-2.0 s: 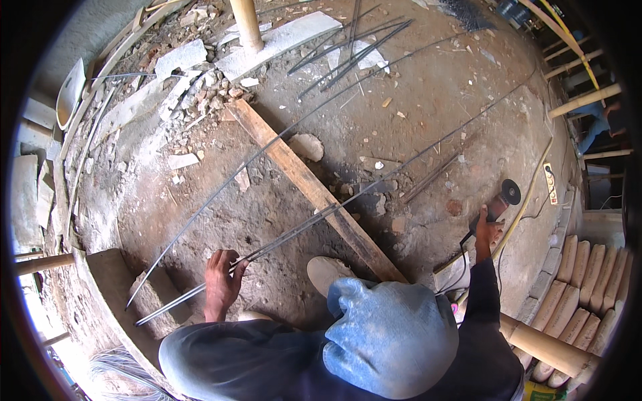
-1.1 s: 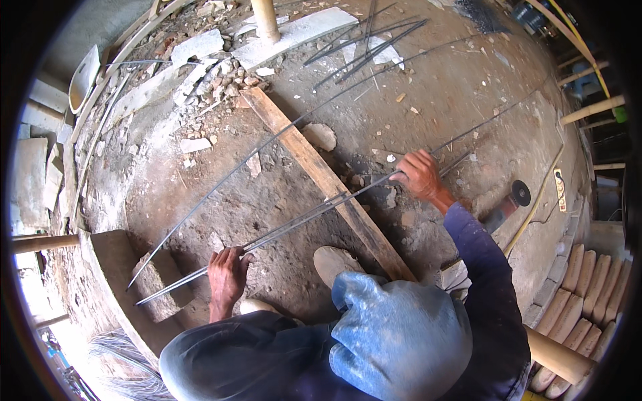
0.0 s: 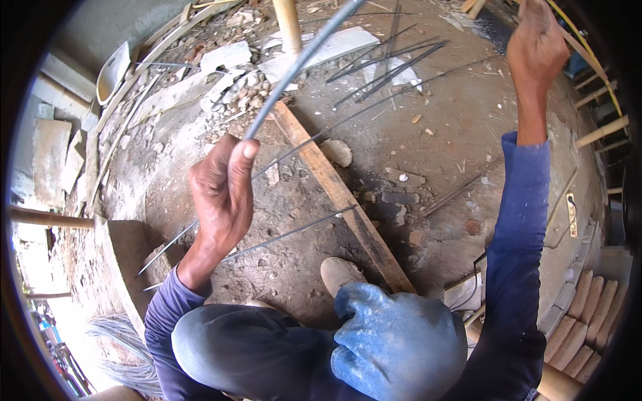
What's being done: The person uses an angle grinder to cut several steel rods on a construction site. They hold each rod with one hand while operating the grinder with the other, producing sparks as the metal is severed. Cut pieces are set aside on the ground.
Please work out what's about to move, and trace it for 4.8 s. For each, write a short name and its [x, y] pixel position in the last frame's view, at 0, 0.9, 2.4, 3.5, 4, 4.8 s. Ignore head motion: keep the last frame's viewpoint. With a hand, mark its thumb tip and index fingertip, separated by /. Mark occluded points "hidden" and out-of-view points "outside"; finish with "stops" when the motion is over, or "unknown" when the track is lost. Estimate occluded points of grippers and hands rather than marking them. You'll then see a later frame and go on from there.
long steel rod: [326, 32] [472, 160] stops
long steel rod: [326, 130] [326, 130] [346, 118] [270, 73] [227, 17] [386, 103]
short steel rod piece: hidden [201, 214] [195, 222] hidden hidden [149, 243]
left hand: [246, 145]/[245, 169] [210, 211]/[195, 220] [212, 208]/[203, 220] [124, 200]/[123, 220] [145, 154]/[159, 173] [139, 254]/[133, 265]
right hand: [524, 8]/[522, 12] [398, 196]/[402, 174] [332, 137]/[335, 111] [372, 27]/[396, 28] outside [326, 134]/[334, 116]

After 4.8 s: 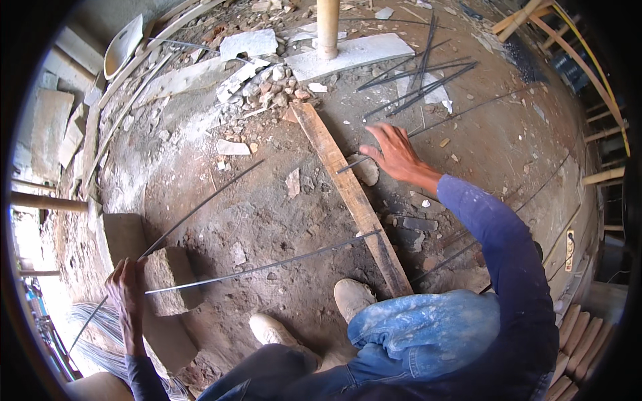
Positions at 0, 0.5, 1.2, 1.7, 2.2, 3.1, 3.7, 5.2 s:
short steel rod piece: [150, 249] [312, 192] hidden hidden hidden hidden hidden hidden
left hand: [139, 261]/[132, 273] [244, 221]/[249, 187] [257, 298]/[249, 277] outside outside [248, 280]/[246, 249] [244, 271]/[235, 277] [244, 270]/[234, 277]
right hand: [359, 151]/[368, 131] [337, 204]/[338, 209] [422, 167]/[423, 156] [468, 251]/[461, 245] [464, 255]/[463, 248] [472, 238]/[467, 232] [465, 237]/[463, 227] [449, 270]/[448, 263]

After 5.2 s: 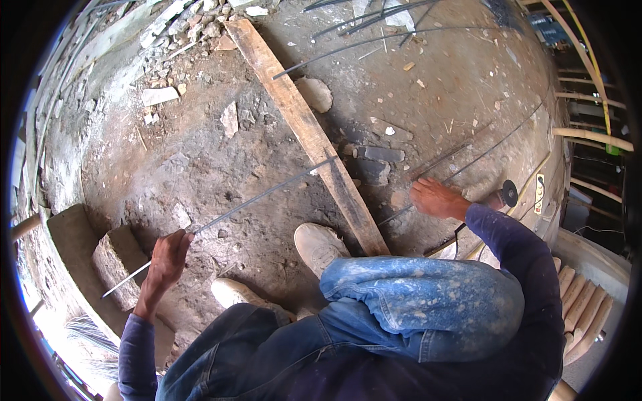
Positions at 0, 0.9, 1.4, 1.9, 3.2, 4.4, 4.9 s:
short steel rod: [218, 220] [210, 225] [190, 238] [188, 236] [194, 242] [186, 215] [170, 204]
long steel rod: [469, 164] hidden hidden hidden [267, 242] [339, 224] [339, 224]
long steel rod: [381, 38] [381, 38] [375, 58] [137, 245] [124, 256] [121, 248] [119, 245]
left hand: [190, 235]/[182, 245] [194, 239]/[190, 244] [210, 231]/[205, 235] [219, 226]/[208, 215] [230, 265]/[223, 264] [173, 223]/[183, 217] [154, 212]/[161, 208]
right hand: [419, 204]/[418, 197] [362, 55]/[344, 31] [380, 65]/[378, 61] [265, 127]/[279, 117] [226, 145]/[219, 128] [213, 135]/[221, 131] [214, 136]/[223, 131]

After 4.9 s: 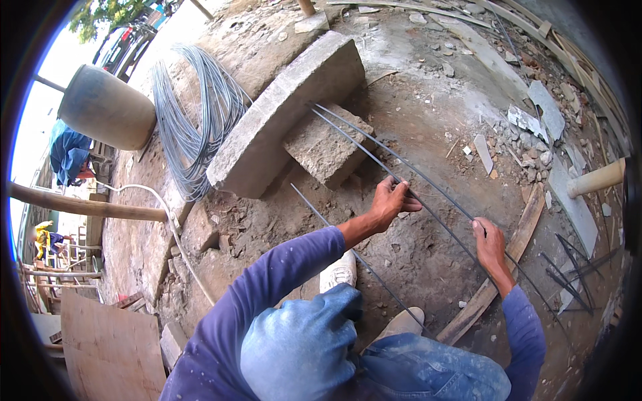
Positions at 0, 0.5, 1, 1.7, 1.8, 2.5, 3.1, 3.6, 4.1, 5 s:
short steel rod: [409, 191] [413, 187] [423, 192] [436, 205] [436, 204] [441, 202] [443, 203] [443, 202] [429, 199] [430, 195]
long steel rod: [475, 222] [475, 225] [478, 234] [504, 263] [504, 264] [508, 265] [513, 269] [513, 266] [483, 241] [483, 238]
left hand: [405, 180]/[406, 184] [409, 173]/[412, 177] [405, 171]/[405, 175] [435, 214]/[431, 201] [435, 212]/[429, 200] [439, 206]/[428, 195] [442, 208]/[429, 196] [441, 208]/[430, 196] [449, 220]/[435, 208] [451, 211]/[439, 208]
right hand: [475, 222]/[474, 223] [473, 225]/[472, 225] [456, 225]/[462, 222] [444, 217]/[450, 216] [443, 217]/[449, 216] [446, 218]/[452, 214] [438, 270]/[460, 259] [453, 389]/[460, 395] [457, 393]/[459, 397] [462, 387]/[463, 390]

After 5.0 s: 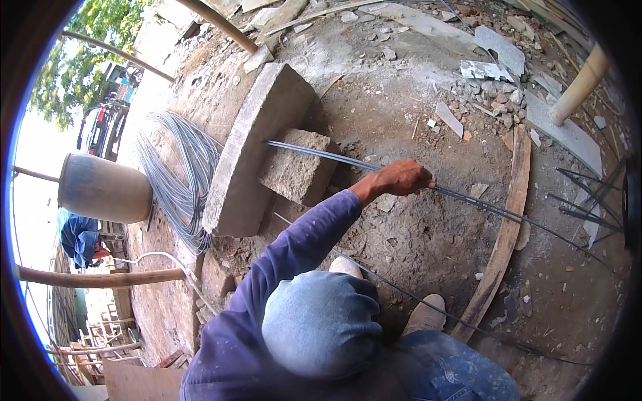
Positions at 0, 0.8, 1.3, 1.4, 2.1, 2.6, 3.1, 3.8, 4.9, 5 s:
red angle grinder: hidden hidden hidden hidden [525, 254] [501, 248] [537, 261] [492, 257] [514, 245] [516, 244]
long steel rod: [473, 200] [472, 198] [472, 197] [472, 197] [522, 215] stops
left hand: [434, 185]/[422, 186] [430, 182]/[418, 182] [428, 181]/[415, 181] [428, 181]/[416, 181] [492, 278]/[485, 262] [477, 275]/[475, 248] [462, 278]/[470, 269] [477, 282]/[471, 259] [490, 257]/[491, 247] [493, 254]/[493, 245]
right hand: [512, 356]/[515, 359] [510, 357]/[512, 359] [511, 361]/[512, 363] [512, 361]/[512, 364] [481, 288]/[505, 276] [446, 273]/[480, 246] [493, 261]/[496, 257] [448, 274]/[480, 259] [460, 271]/[493, 263] [465, 270]/[496, 263]

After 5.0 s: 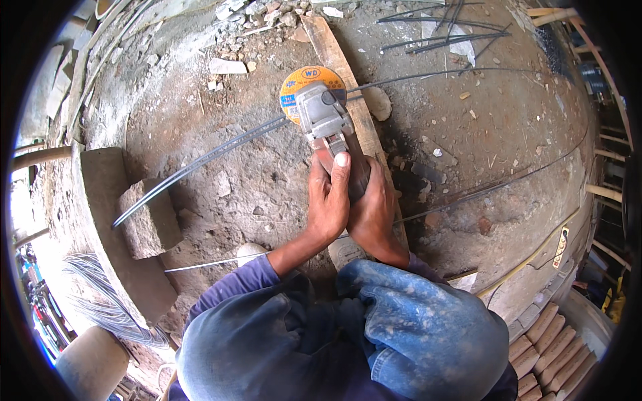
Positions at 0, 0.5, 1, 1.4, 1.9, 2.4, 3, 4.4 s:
red angle grinder: [329, 134] [329, 129] [330, 125] [326, 126] [341, 129] [381, 125] [445, 141] [414, 127]
long steel rod: [350, 90] [350, 90] [350, 90] [350, 90] [350, 90] [350, 90] [298, 112] [333, 102]
left hand: [342, 155]/[343, 142] [338, 149]/[341, 135] [333, 145]/[335, 132] [324, 139]/[333, 132] [358, 155]/[350, 138] [388, 171]/[361, 138] [259, 128]/[255, 132] [251, 145]/[241, 144]
right hand: [334, 189]/[363, 155] [336, 180]/[364, 152] [335, 178]/[365, 148] [336, 181]/[359, 151] [337, 179]/[376, 145] [364, 169]/[390, 140] [432, 156]/[431, 154] [411, 160]/[415, 145]

